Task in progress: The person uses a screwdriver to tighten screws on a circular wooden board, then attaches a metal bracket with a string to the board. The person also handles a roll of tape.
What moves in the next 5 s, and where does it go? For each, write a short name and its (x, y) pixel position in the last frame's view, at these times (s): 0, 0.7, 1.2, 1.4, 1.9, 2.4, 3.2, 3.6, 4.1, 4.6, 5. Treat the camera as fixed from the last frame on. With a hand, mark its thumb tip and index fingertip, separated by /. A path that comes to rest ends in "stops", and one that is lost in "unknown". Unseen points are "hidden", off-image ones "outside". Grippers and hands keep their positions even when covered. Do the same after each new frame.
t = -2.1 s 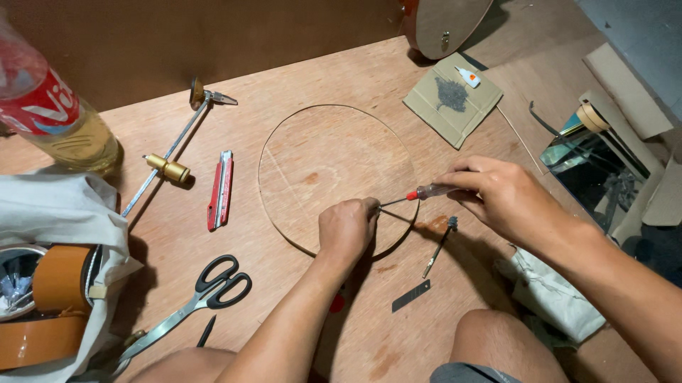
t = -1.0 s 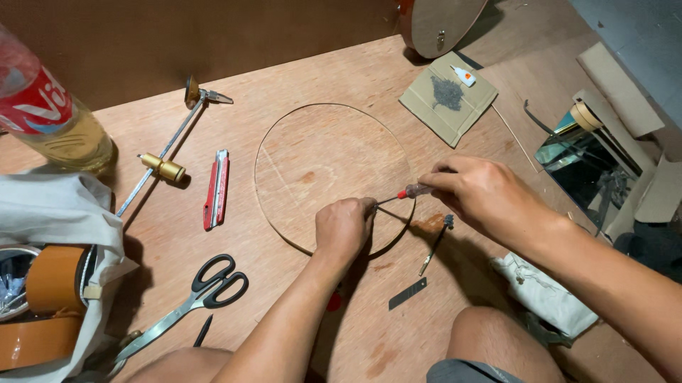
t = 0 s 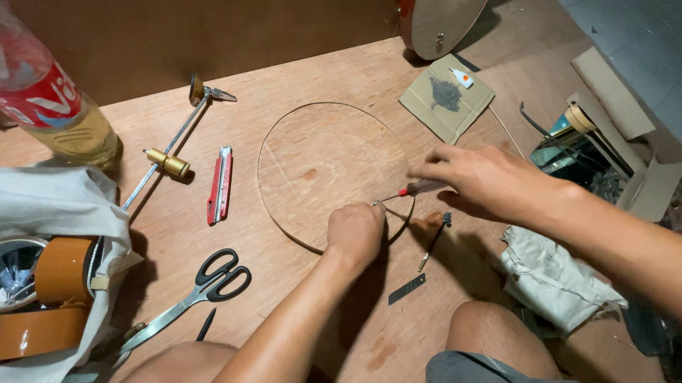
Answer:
right hand: (445, 197)/(421, 181) (428, 182)/(417, 183) (428, 181)/(422, 179) (429, 169)/(436, 182) (420, 157)/(431, 176) (419, 155)/(439, 175) (420, 189)/(410, 185) (433, 187)/(406, 187) (412, 189)/(400, 182) (420, 175)/(409, 176) (432, 187)/(412, 181)

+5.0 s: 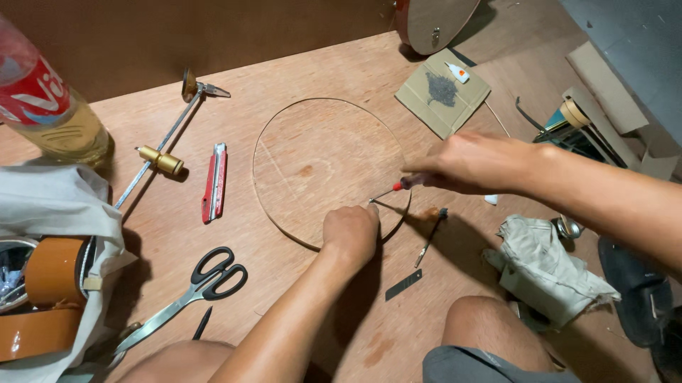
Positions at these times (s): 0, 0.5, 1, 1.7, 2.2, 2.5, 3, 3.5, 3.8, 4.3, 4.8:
screwdriver with red collar: (406, 183) (400, 188) (400, 188) (396, 185) (467, 150) (453, 196) (472, 192) (447, 203) (376, 217) (436, 181) (400, 190)
circular wooden board: (331, 176) (331, 176) (331, 176) (331, 176) (331, 176) (334, 175) (370, 175) stops
small metal fitting with screw: (371, 201) (370, 202) (369, 202) (370, 202) (410, 195) stops
left hand: (366, 219)/(368, 215) (363, 222)/(368, 214) (362, 223)/(367, 213) (365, 225)/(368, 215) (319, 193)/(310, 171) (284, 195)/(254, 192) (337, 186)/(325, 185) (372, 220)/(375, 201) (369, 202)/(376, 198) (340, 186)/(353, 179) (376, 205)/(380, 203)
right hand: (426, 184)/(406, 178) (417, 190)/(405, 190) (420, 189)/(398, 194) (413, 184)/(395, 190) (472, 167)/(458, 164) (436, 201)/(428, 204) (449, 193)/(446, 192) (423, 212)/(425, 207) (369, 232)/(375, 214) (410, 183)/(405, 186) (380, 207)/(383, 197)

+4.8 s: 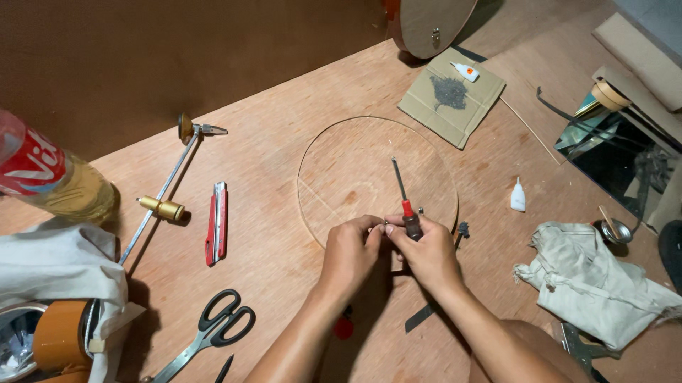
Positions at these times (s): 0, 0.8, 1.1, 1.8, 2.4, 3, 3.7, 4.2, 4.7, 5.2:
screwdriver with red collar: (408, 209) (442, 193) (392, 208) (391, 207) (387, 208) (388, 208) (397, 210) (400, 207) (431, 233) (449, 254)
left hand: (383, 228)/(387, 225) (326, 210)/(325, 192) (308, 193)/(310, 197) (323, 191)/(323, 194) (372, 236)/(377, 228) (376, 248)/(377, 232) (369, 247)/(365, 231) (369, 223)/(361, 222) (389, 221)/(394, 218) (386, 216)/(393, 216)
right hand: (388, 229)/(390, 217) (426, 211)/(428, 204) (385, 225)/(386, 211) (384, 230)/(389, 213) (382, 232)/(386, 212) (384, 230)/(385, 212) (387, 232)/(394, 221) (382, 231)/(393, 223) (441, 264)/(438, 225) (467, 272)/(457, 253)

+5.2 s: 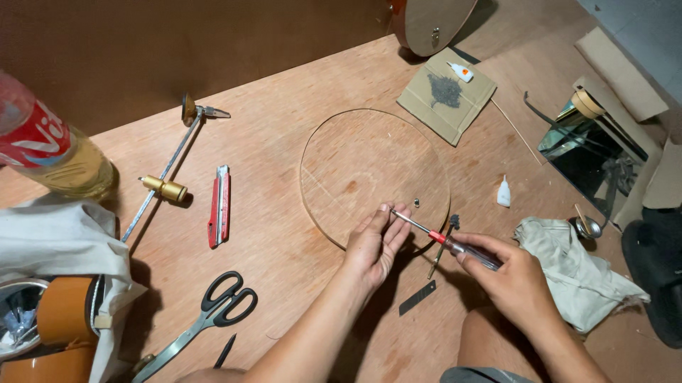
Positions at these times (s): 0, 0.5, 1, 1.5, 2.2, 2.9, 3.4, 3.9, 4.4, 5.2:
screwdriver with red collar: (445, 242) (445, 251) (431, 222) (419, 214) (408, 209) (403, 202) (404, 204) (404, 200) stops
small metal fitting with screw: (391, 211) (372, 216) stops
left hand: (386, 206)/(392, 206) (388, 220)/(390, 225) (390, 228)/(390, 217) (388, 227)/(388, 214) (386, 224)/(383, 216) (426, 275)/(419, 249) (417, 283)/(412, 250) (406, 280)/(413, 249) stops
right hand: (461, 258)/(452, 241) (466, 276)/(457, 252) (453, 235)/(439, 220) (441, 227)/(427, 210) (432, 216)/(417, 213) (404, 191)/(417, 182) (407, 192)/(418, 184) (411, 196)/(418, 172) (417, 203)/(408, 174) (415, 179)/(418, 192)

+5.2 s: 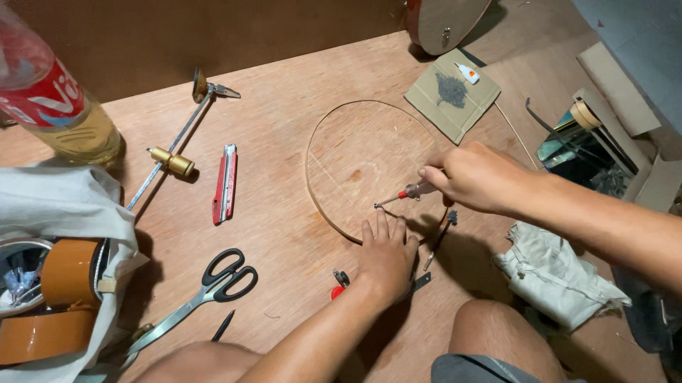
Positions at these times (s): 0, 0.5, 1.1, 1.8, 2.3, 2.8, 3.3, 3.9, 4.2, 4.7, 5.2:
right hand: (423, 171)/(424, 185) (418, 176)/(417, 166) (436, 176)/(407, 179) (410, 176)/(405, 182) (402, 179)/(397, 177) (413, 180)/(408, 172) (411, 193)/(400, 198) (407, 179)/(404, 181) (436, 178)/(408, 181) (443, 182)/(404, 169) (426, 191)/(413, 160)

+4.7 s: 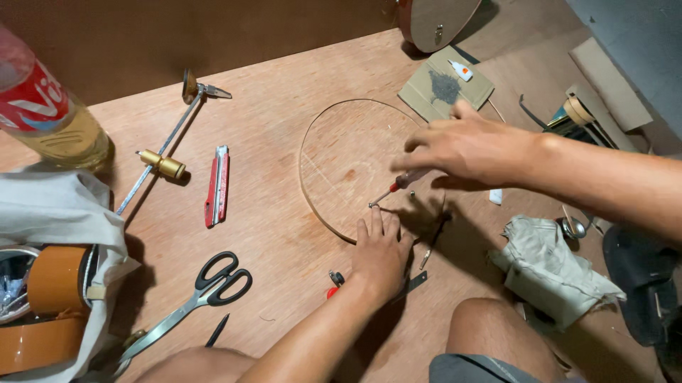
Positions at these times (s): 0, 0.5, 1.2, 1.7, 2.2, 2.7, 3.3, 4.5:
right hand: (437, 181)/(398, 169) (420, 191)/(407, 160) (429, 177)/(407, 183) (405, 173)/(408, 181) (397, 177)/(390, 182) (409, 183)/(392, 188) (409, 188)/(395, 195) (418, 183)/(402, 189)

